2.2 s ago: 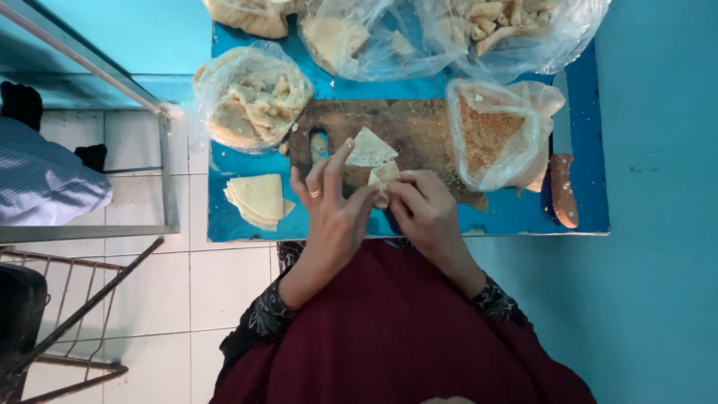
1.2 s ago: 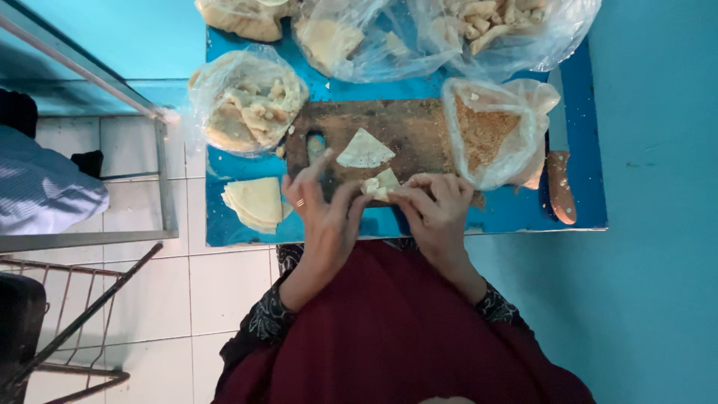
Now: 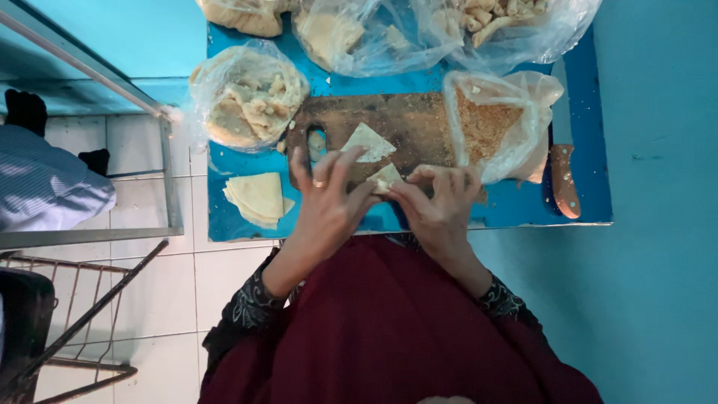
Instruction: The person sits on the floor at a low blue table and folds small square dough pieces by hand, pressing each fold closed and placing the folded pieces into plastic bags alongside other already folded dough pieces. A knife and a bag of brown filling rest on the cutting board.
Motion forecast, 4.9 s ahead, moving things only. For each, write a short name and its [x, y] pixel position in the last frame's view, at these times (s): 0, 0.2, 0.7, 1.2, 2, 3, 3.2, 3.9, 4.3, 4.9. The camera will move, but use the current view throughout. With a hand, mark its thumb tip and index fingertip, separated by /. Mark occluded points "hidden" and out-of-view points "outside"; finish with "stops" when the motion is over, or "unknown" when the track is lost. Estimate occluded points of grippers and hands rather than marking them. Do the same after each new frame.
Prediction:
thin triangular dough wrapper: [385, 181] [387, 188] [390, 189] [390, 188] [380, 191] [395, 185] [394, 187] [389, 196] [387, 193] [383, 194]
left hand: [374, 200]/[370, 184] [370, 201]/[373, 189] [381, 193]/[375, 184] [380, 199]/[382, 190] [376, 201]/[367, 195] [386, 197]/[385, 186] [388, 198]/[383, 186] [379, 208]/[379, 193] stops
right hand: [392, 192]/[396, 185] [392, 195]/[399, 188] [391, 203]/[397, 193] [395, 199]/[398, 190] [387, 196]/[391, 188] [311, 114]/[274, 107] [324, 116]/[308, 118] [406, 199]/[385, 185] [409, 194]/[402, 187] [390, 205]/[392, 194]

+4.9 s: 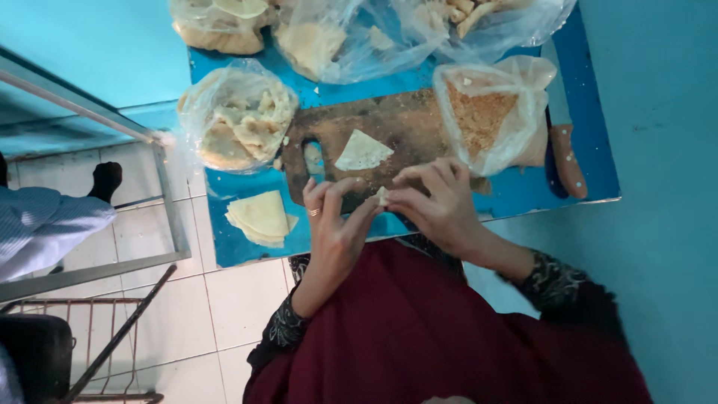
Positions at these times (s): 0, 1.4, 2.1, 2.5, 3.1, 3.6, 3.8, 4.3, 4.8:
thin triangular dough wrapper: [381, 196] [369, 191] [367, 186] hidden hidden hidden hidden hidden hidden
left hand: [377, 210]/[374, 198] [377, 204]/[362, 186] [370, 196]/[359, 190] [340, 161]/[325, 146] [347, 160]/[341, 153] [342, 156]/[339, 149] [339, 154]/[337, 148] [347, 163]/[354, 132] [353, 156]/[355, 128]
right hand: [391, 207]/[391, 196] [383, 185]/[374, 177] [386, 189]/[378, 177] [522, 29]/outside [477, 138]/[468, 120] [394, 138]/[400, 128] [355, 160]/[350, 148] [388, 146]/[385, 127] [386, 148]/[389, 117]

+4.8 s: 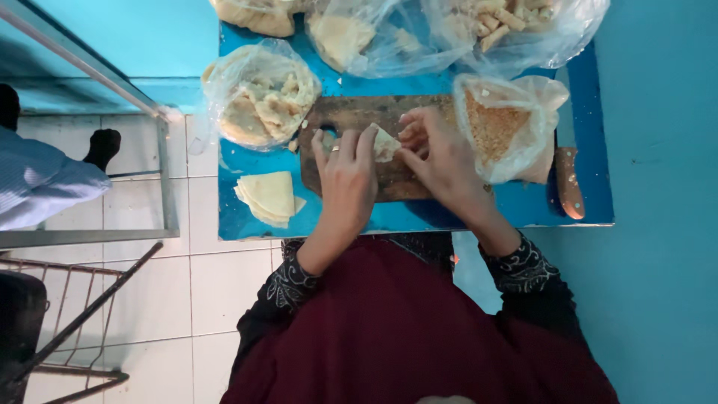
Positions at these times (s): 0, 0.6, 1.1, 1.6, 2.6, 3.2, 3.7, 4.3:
thin triangular dough wrapper: [384, 145] [376, 137] [371, 129] [371, 128] [373, 138] [372, 135] [370, 135] [374, 125]
left hand: [366, 153]/[372, 126] [367, 153]/[364, 145] [370, 154]/[360, 142] [362, 144]/[359, 137] [368, 146]/[364, 141] [371, 144]/[367, 137] [364, 138]/[359, 119] [336, 153]/[325, 137]
right hand: [398, 150]/[406, 120] [389, 145]/[398, 123] [379, 137]/[386, 121] [381, 146]/[380, 138] [385, 142]/[386, 132] [379, 142]/[384, 133] [379, 140]/[382, 127] [380, 119]/[381, 110]

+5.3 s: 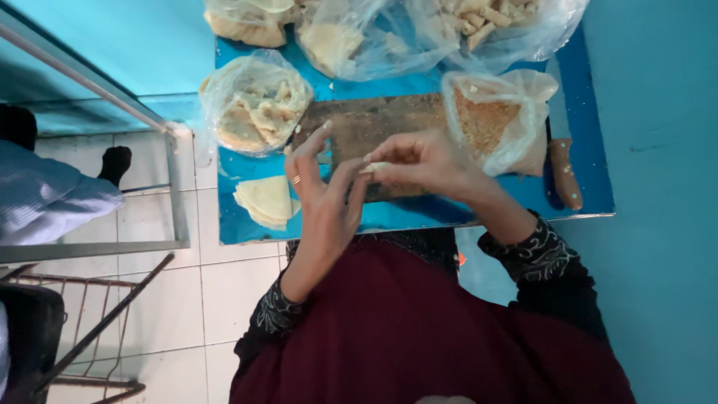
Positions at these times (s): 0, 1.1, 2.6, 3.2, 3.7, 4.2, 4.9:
stack of dough wrappers: [265, 201] [273, 205] [304, 218] [501, 194] [555, 159] [391, 130] [395, 115]
left hand: [366, 173]/[363, 156] [275, 196]/[268, 177] [283, 193]/[277, 175] [309, 199]/[302, 185] [303, 196]/[298, 184] [293, 198]/[288, 186] [280, 186]/[268, 173]
right hand: [381, 170]/[369, 163] [333, 201]/[322, 160] [317, 231]/[303, 204] [511, 193]/[505, 176] [558, 161]/[578, 137] [387, 136]/[385, 109] [398, 115]/[398, 86]

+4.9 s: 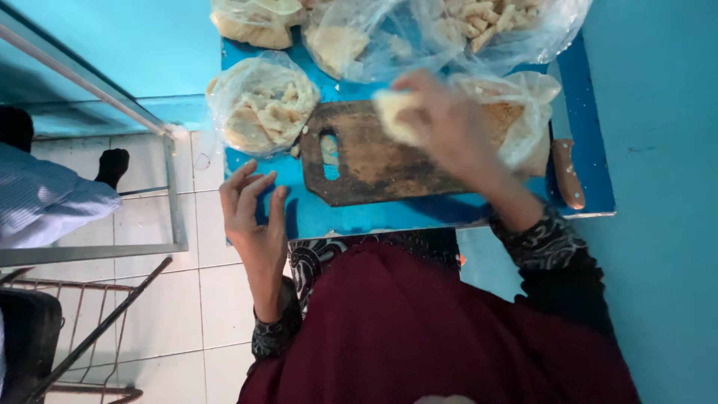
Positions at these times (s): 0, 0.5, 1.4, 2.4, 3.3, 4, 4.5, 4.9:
stack of dough wrappers: [399, 117] [379, 164] [385, 172] [282, 188] stops
thin pale dough wrapper: hidden hidden hidden [381, 168] [321, 171] [369, 175] [368, 170] [363, 171]
left hand: [285, 188]/[273, 175] [349, 186]/[331, 148] [365, 180]/[369, 174] [363, 170]/[369, 166] [306, 177]/[312, 173] [363, 194]/[352, 178] [358, 200]/[362, 185] [356, 198]/[358, 183]
right hand: [401, 117]/[401, 89] [388, 157]/[383, 129] [394, 168]/[401, 140] [393, 172]/[396, 150] [369, 198]/[375, 158] [383, 179]/[380, 146] [379, 178]/[377, 145] [361, 163]/[354, 135]

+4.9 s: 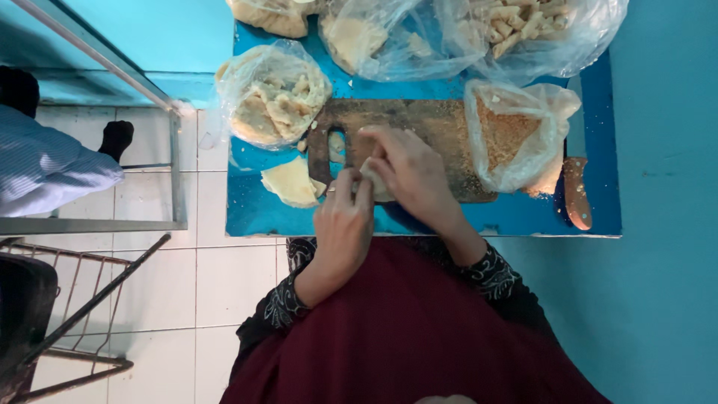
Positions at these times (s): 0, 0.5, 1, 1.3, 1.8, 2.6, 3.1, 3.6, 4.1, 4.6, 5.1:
thin pale dough wrapper: [383, 192] [383, 192] [393, 177] [391, 173] [385, 170] [397, 167] stops
thin pale dough wrapper: [371, 169] [384, 149] stops
left hand: [362, 195]/[366, 181] [367, 179]/[364, 174] [366, 156]/[359, 143] [361, 145]/[360, 133] [365, 168]/[361, 154] [374, 182]/[377, 161] [379, 185]/[381, 159] [380, 183]/[382, 159] [380, 181]/[381, 158] [379, 179]/[380, 156] [379, 189]/[381, 159]
right hand: [370, 161]/[365, 132] [411, 153]/[406, 123] [412, 172]/[415, 146] [405, 169]/[404, 148] [394, 159]/[396, 134] [386, 108]/[342, 86] [319, 71]/[290, 80] [322, 71]/[304, 86] [321, 79]/[306, 93] [311, 90]/[307, 94] [404, 106]/[362, 111]

